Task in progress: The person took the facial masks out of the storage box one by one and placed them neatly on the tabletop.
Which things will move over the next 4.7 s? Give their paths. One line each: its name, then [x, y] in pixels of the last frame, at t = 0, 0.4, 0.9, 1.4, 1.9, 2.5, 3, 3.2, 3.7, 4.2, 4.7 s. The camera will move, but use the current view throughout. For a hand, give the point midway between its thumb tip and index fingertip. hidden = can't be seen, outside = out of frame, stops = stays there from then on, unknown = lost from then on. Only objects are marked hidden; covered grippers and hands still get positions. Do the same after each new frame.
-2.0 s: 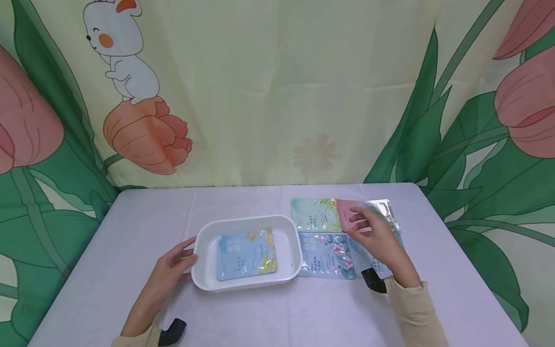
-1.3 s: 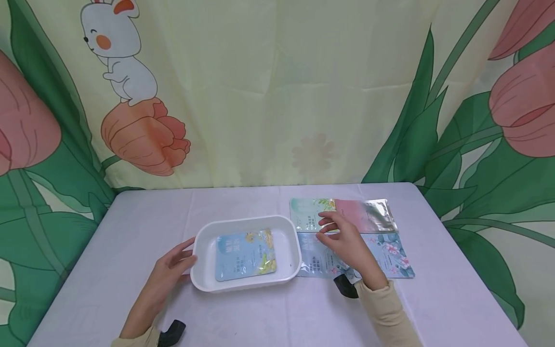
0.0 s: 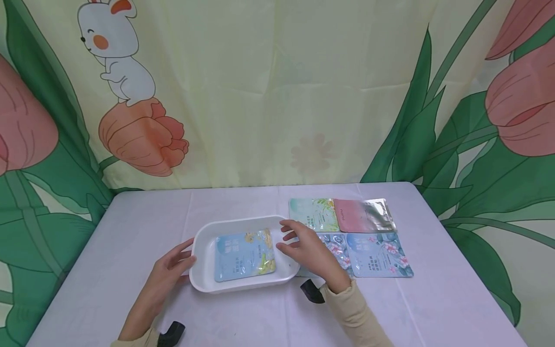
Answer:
light blue facial mask packet with yellow flowers: [245, 255] [245, 255] [245, 255] [245, 255] [244, 256] [237, 259] stops
right hand: [281, 236] [273, 240] [267, 245] [265, 246] [264, 248] [260, 251] [259, 252] [257, 253] [253, 254] [256, 247] [256, 243]

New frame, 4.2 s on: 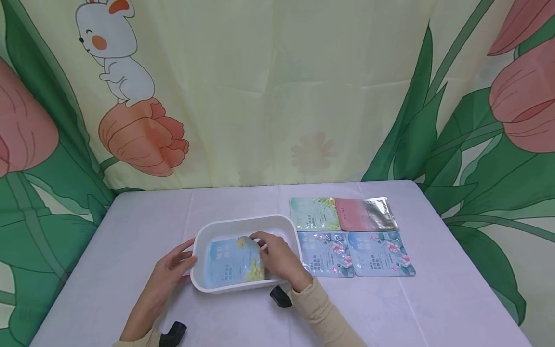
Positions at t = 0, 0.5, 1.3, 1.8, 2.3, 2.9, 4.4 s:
light blue facial mask packet with yellow flowers: [235, 262] [235, 260] [247, 251] [256, 249] [266, 245] [284, 240] [330, 236]
right hand: [257, 247] [257, 243] [269, 236] [279, 234] [291, 230] [309, 226] [359, 224]

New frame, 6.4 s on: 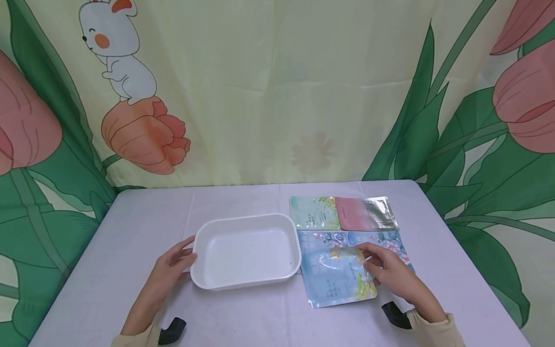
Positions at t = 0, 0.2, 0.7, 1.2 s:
light blue facial mask packet with yellow flowers: [340, 277] [338, 282] [333, 294] [330, 298]
right hand: [362, 259] [359, 263] [351, 276] [351, 279]

